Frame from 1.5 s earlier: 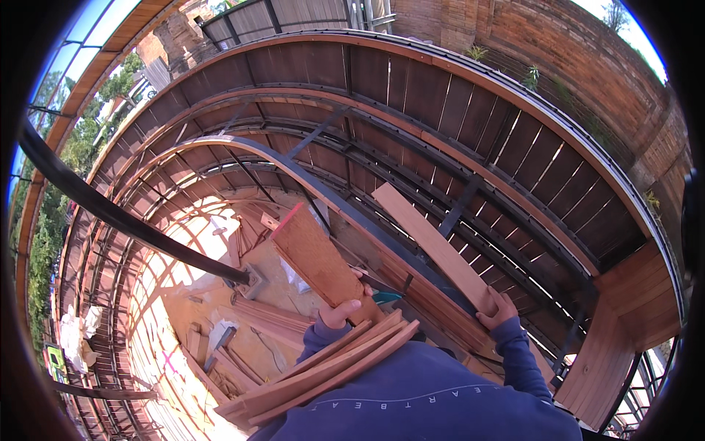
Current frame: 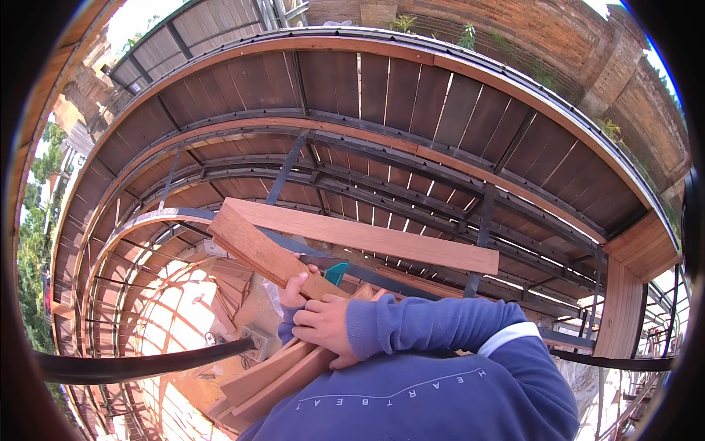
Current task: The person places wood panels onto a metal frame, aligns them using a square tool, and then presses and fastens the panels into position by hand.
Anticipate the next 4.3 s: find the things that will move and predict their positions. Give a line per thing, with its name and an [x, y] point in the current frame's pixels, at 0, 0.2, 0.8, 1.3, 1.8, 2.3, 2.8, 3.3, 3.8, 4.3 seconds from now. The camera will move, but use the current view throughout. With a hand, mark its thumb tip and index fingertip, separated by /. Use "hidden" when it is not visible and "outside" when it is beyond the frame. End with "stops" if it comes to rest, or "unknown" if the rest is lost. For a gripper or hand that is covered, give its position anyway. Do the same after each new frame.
try square with teal handle: [322, 266] [297, 265] [226, 276] [242, 275] [246, 284] [246, 291] [256, 282] [259, 283] [261, 282] [284, 264]
bundle of short wooden planks: [295, 369] [287, 372] [305, 240] [392, 215] [386, 214] [403, 213] [413, 216] [402, 211] stops
short light-brown wooden plank: hidden hidden hidden hidden hidden [387, 206] [387, 206] [394, 206] [444, 202] [453, 226]
reddish wooden panel: [273, 259] [266, 269] [225, 289] [234, 293] [242, 301] [242, 308] [246, 296] [249, 298] [241, 293] [249, 265]
left hand: [303, 280]/[291, 262] [287, 275]/[283, 261] [218, 282]/[218, 273] [223, 288]/[221, 276] [229, 297]/[228, 285] [233, 303]/[232, 290] [239, 293]/[238, 279] [241, 294]/[242, 280] [242, 292]/[245, 274] [247, 270]/[256, 243]
right hand: [337, 358]/[303, 332] [334, 357]/[303, 334] [347, 294]/[346, 248] [386, 214]/[397, 208] [382, 213]/[406, 208] [418, 201]/[426, 203] [434, 203]/[445, 202] [383, 213]/[404, 196] [439, 198]/[462, 188] [447, 221]/[469, 212]

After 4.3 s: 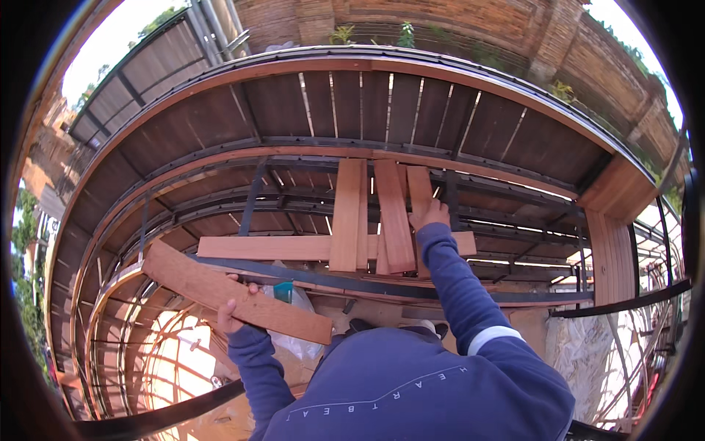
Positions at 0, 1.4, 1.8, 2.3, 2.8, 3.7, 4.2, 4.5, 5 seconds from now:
try square with teal handle: [268, 290] [388, 208] [398, 213] stops
reddish wooden panel: [235, 298] [306, 347] [339, 283] [567, 239] [607, 268] [550, 236] [578, 255] [592, 261] [593, 264]
brown wooden panel: hidden hidden hidden [519, 228] [561, 262] [376, 228] [398, 226] stops
left hand: [233, 303]/[236, 276] [299, 348]/[306, 329] [284, 296]/[326, 270] [540, 254]/[535, 241] [565, 271]/[564, 267] [378, 226]/[368, 220] [472, 220]/[465, 206] [572, 267]/[570, 261] [575, 250]/[570, 250]
right hand: [415, 215]/[436, 201] [418, 213]/[416, 207] [404, 269]/[404, 240] [523, 321]/[532, 288] [578, 323]/[571, 301] [542, 304]/[559, 281] [553, 319]/[574, 303] [569, 320]/[584, 303] [579, 317]/[575, 318]

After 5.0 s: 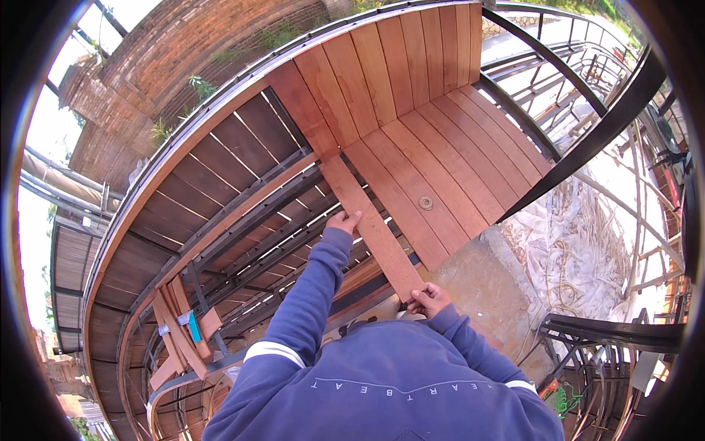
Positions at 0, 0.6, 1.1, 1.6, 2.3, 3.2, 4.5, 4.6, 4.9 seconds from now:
left hand: [357, 213]/[358, 213] [355, 203]/[346, 215] [356, 200]/[344, 210] [356, 199]/[344, 210] [356, 198]/[343, 210] [286, 320]/[287, 313] [195, 325]/[189, 325] stops
right hand: [415, 292]/[414, 293] [416, 280]/[414, 285] [415, 277]/[412, 285] [414, 277]/[411, 284] [414, 277]/[411, 284] [416, 303]/[420, 306] [420, 354]/[424, 355] [421, 355]/[425, 356] [417, 347]/[422, 347]

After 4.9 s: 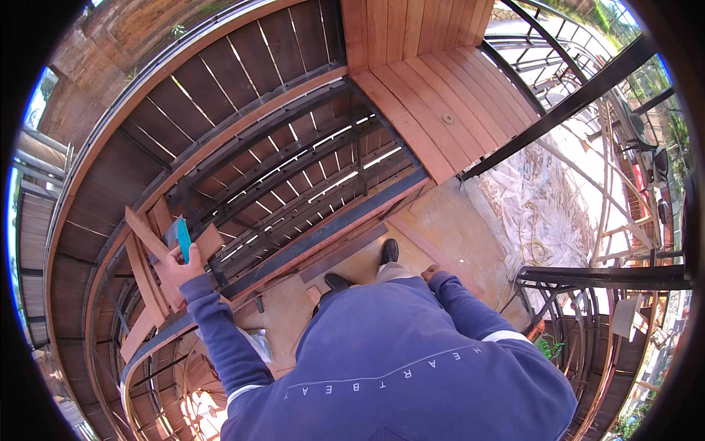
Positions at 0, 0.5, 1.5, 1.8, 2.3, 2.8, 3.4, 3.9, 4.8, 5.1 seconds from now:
try square with teal handle: [176, 236] [151, 247] [364, 163] [401, 158] [402, 157] [399, 155] [395, 157] stops
brown wooden panel: [163, 254] [168, 279] [179, 265] stops
left hand: [191, 244]/[182, 247] [165, 251]/[161, 253] [375, 229]/[367, 209] [405, 218]/[402, 199] [412, 206]/[413, 172] [411, 209]/[407, 170] [397, 165]/[394, 167] stops
right hand: [424, 275]/[427, 276] [431, 259]/[433, 259] [404, 230]/[395, 236] [418, 208]/[412, 212] [418, 199]/[413, 205] stops

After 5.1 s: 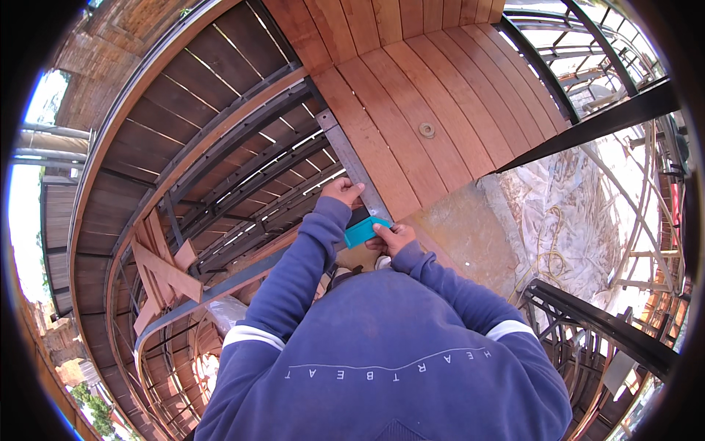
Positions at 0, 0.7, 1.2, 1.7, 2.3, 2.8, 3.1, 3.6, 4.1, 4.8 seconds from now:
try square with teal handle: [355, 175] [351, 177] [348, 171] [346, 168] [342, 170] [345, 170] [350, 171] [355, 171] [355, 173] [284, 211]
left hand: [360, 186]/[358, 187] [355, 256]/[347, 229] [353, 252]/[349, 232] [352, 252]/[341, 232] [353, 253]/[342, 225] [352, 253]/[345, 227] [353, 252]/[351, 229] [355, 253]/[353, 229] [354, 254]/[351, 232] [329, 221]/[331, 219]
right hand: [378, 226]/[374, 231] [383, 235]/[379, 235] [384, 235]/[380, 235] [385, 235]/[381, 235] [387, 234]/[383, 236] [385, 233]/[382, 234] [384, 232]/[381, 234] [383, 231]/[380, 232] [381, 233]/[380, 236] [363, 253]/[362, 255]

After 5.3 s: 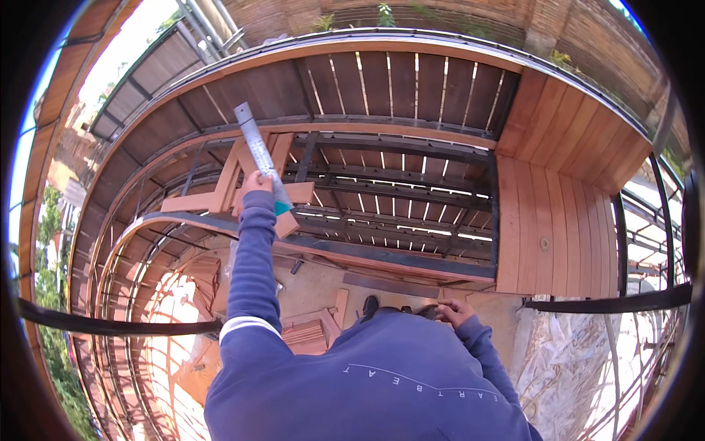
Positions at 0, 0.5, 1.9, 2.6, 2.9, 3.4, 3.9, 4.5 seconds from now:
try square with teal handle: [261, 158] [236, 167] [264, 195] stops
left hand: [267, 178]/[261, 174] [241, 165]/[236, 163] [465, 279]/[465, 282] [487, 275]/[482, 275] stops
right hand: [442, 308]/[439, 304] [427, 398]/[430, 399] [520, 376]/[516, 380] [662, 280]/[674, 287] stops

